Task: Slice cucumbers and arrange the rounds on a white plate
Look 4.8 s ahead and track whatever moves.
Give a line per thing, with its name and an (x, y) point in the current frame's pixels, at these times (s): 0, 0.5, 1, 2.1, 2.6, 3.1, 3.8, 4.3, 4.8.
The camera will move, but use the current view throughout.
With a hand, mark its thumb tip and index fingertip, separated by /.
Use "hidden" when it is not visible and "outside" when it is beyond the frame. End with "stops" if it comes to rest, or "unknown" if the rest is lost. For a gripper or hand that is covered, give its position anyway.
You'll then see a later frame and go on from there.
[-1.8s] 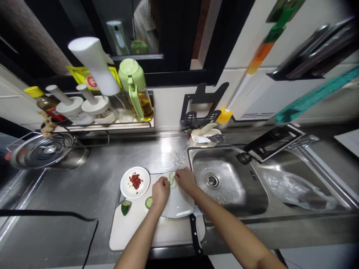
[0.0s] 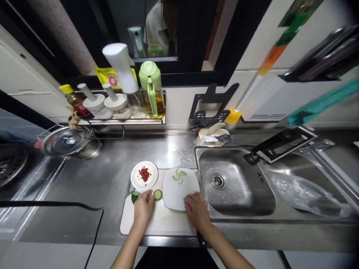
thin cucumber slice: (158, 194) (158, 194) (157, 195) (164, 193) (166, 196) (170, 194) (188, 191) (190, 189) (191, 189)
left hand: (151, 195)/(152, 191) (153, 195)/(154, 190) (154, 194)/(155, 193) (162, 191)/(162, 192) (165, 190)/(167, 194) (168, 193)/(166, 189) (182, 194)/(183, 192) (185, 192)/(186, 190) (185, 192)/(187, 189)
right hand: (187, 201)/(183, 200) (184, 210)/(180, 211) (183, 210)/(179, 211) (168, 192)/(165, 193) (169, 195)/(168, 196) (176, 195)/(175, 197) (194, 187)/(194, 188) (196, 184)/(195, 185) (196, 184)/(196, 186)

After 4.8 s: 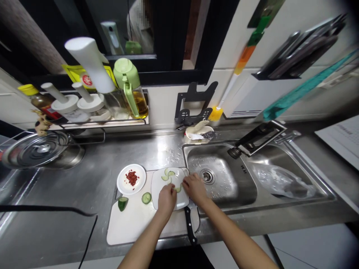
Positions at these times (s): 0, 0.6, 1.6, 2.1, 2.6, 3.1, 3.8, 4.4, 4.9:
thin cucumber slice: (146, 198) (146, 198) (146, 198) (146, 198) (147, 197) (146, 198) (145, 200) (158, 198) (177, 190)
left hand: (175, 190)/(176, 188) (174, 190)/(176, 190) (151, 195)/(153, 191) (143, 198)/(143, 198) (144, 197)/(143, 199) (143, 199)/(144, 197) (142, 197)/(144, 199) (157, 196)/(156, 195) (173, 189)/(173, 188)
right hand: (184, 182)/(184, 183) (185, 195)/(183, 186) (178, 199)/(178, 203) (167, 206)/(168, 210) (164, 206)/(165, 210) (159, 199)/(156, 200) (150, 199)/(148, 203) (164, 203)/(162, 206) (184, 197)/(181, 197)

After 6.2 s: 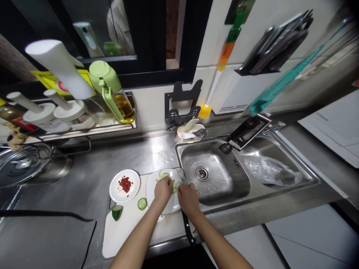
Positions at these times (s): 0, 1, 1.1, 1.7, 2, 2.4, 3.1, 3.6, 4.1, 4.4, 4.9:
thin cucumber slice: (142, 203) (142, 203) (142, 203) (142, 203) (142, 202) (146, 203) (155, 205) (154, 207) (158, 205) (163, 203) (165, 203)
left hand: (170, 184)/(171, 184) (152, 191)/(153, 189) (143, 197)/(144, 195) (137, 204)/(138, 202) (138, 203)/(138, 204) (144, 204)/(143, 205) (153, 205)/(152, 203) (152, 198)/(155, 202) (157, 201)/(156, 198) (159, 198)/(158, 198) (160, 199)/(163, 200)
right hand: (180, 190)/(179, 192) (178, 195)/(176, 197) (175, 197)/(174, 200) (165, 209)/(163, 211) (164, 211)/(162, 213) (160, 205)/(158, 204) (160, 204)/(157, 206) (160, 207)/(157, 209) (163, 206)/(162, 210) (168, 203)/(167, 203) (170, 204)/(169, 205)

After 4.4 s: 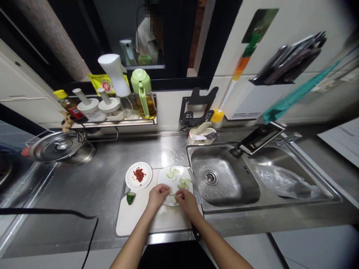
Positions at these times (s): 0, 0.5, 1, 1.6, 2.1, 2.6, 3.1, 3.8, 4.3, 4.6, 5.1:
left hand: (170, 190)/(168, 190) (170, 192)/(172, 194) (170, 191)/(172, 188) (172, 191)/(172, 194) (172, 193)/(173, 192) (172, 194)/(173, 193) (167, 193)/(168, 191) (150, 195)/(149, 189) (152, 194)/(152, 192) (151, 194)/(151, 195) (156, 194)/(156, 193)
right hand: (177, 196)/(176, 196) (179, 198)/(178, 199) (178, 197)/(178, 200) (178, 206)/(174, 201) (178, 207)/(173, 202) (179, 207)/(174, 202) (180, 208)/(175, 203) (177, 210)/(173, 210) (178, 210)/(174, 210) (177, 210)/(173, 210) (172, 200)/(167, 199)

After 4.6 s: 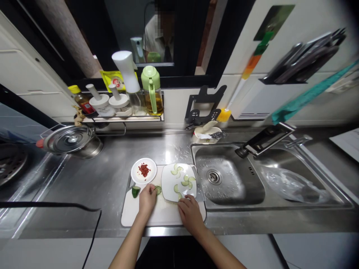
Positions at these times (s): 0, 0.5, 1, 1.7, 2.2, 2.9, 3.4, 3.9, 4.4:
thin cucumber slice: (158, 190) (162, 192) (170, 191) (176, 188) (177, 188) (178, 188) (178, 190) stops
left hand: (155, 189)/(155, 190) (161, 190)/(160, 188) (168, 186)/(168, 190) (175, 190)/(171, 186) (175, 190)/(173, 187) (174, 193)/(177, 192) (173, 195)/(175, 192) (173, 195)/(175, 198) (154, 191)/(154, 188)
right hand: (180, 205)/(176, 205) (176, 196)/(172, 195) (175, 189)/(174, 193) (180, 191)/(179, 195) (182, 189)/(181, 191) (181, 187)/(181, 190) (180, 188)/(180, 188) (180, 187)/(181, 190) (182, 196)/(182, 200)

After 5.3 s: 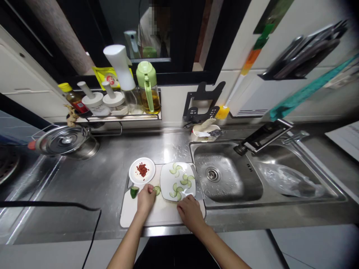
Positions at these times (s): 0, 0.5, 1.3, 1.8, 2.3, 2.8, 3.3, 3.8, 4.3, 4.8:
thin cucumber slice: (156, 190) (157, 191) (155, 192) (154, 191) (158, 189) (164, 190) (166, 190) (168, 185) (167, 183) (166, 181)
left hand: (154, 190)/(153, 190) (152, 189)/(153, 191) (149, 191)/(150, 193) (148, 190)/(149, 190) (155, 189)/(156, 189) (162, 187)/(162, 188) (164, 183)/(167, 190) (167, 184)/(165, 181) (164, 183)/(163, 185) (161, 183)/(163, 183)
right hand: (179, 206)/(178, 209) (179, 205)/(179, 209) (166, 200)/(165, 200) (162, 203)/(156, 198) (167, 193)/(161, 184) (168, 189)/(165, 191) (169, 189)/(167, 191) (172, 187)/(170, 190) (173, 181)/(171, 183) (170, 177)/(170, 181)

